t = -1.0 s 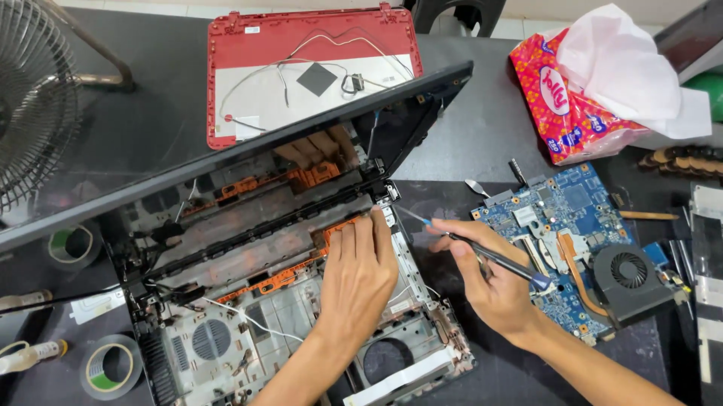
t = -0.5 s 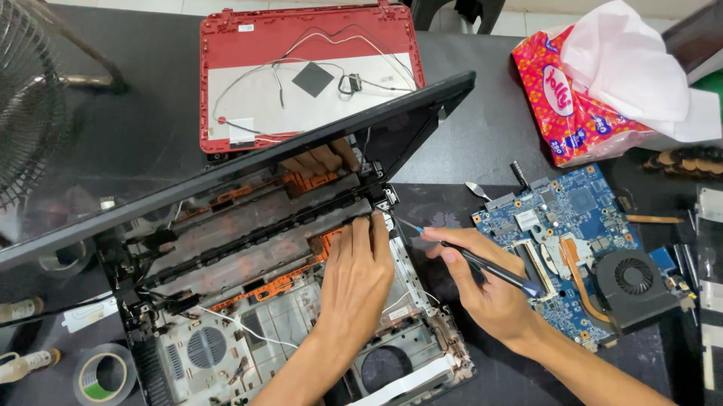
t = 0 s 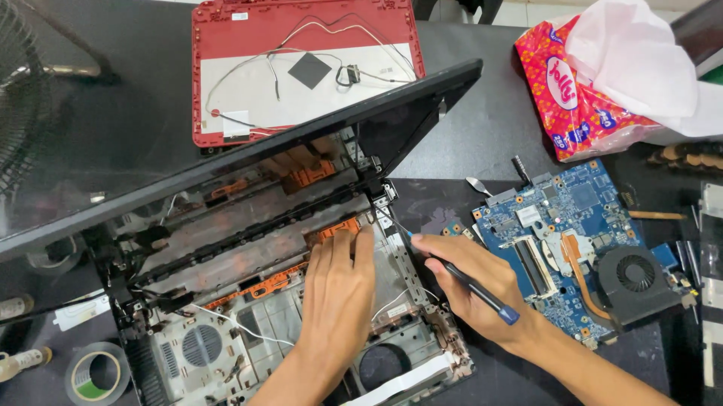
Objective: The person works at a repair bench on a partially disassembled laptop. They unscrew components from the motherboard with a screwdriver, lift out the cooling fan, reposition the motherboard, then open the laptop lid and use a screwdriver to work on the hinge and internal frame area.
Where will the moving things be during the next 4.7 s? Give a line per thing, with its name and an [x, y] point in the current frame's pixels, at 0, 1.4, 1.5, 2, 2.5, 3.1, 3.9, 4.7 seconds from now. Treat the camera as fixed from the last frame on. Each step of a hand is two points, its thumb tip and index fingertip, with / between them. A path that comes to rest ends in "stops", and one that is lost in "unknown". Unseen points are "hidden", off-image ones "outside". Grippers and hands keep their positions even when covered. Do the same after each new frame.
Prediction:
dark precision screwdriver with blue cap: [454, 272] [471, 272] [472, 272] [473, 275] [483, 265] [482, 264] [477, 270] [481, 270]
left hand: [352, 279]/[363, 227] [345, 258]/[363, 228] [346, 261]/[363, 231] [354, 248]/[367, 224] [364, 233]/[367, 221] [350, 243]/[365, 212] [355, 233]/[363, 215] [361, 236]/[359, 225]
right hand: [431, 259]/[426, 240] [440, 256]/[431, 240] [441, 257]/[430, 242] [440, 257]/[431, 248] [448, 249]/[434, 241] stops

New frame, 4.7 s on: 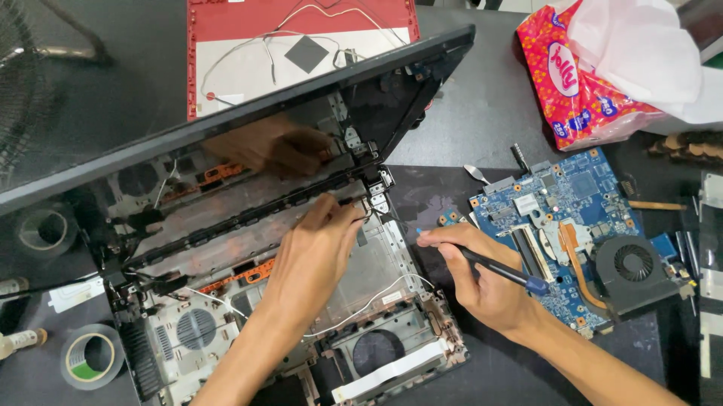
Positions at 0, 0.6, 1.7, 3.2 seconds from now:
left hand: [358, 226]/[356, 215] [360, 225]/[354, 220] [347, 241]/[359, 216] [356, 239]/[351, 233]

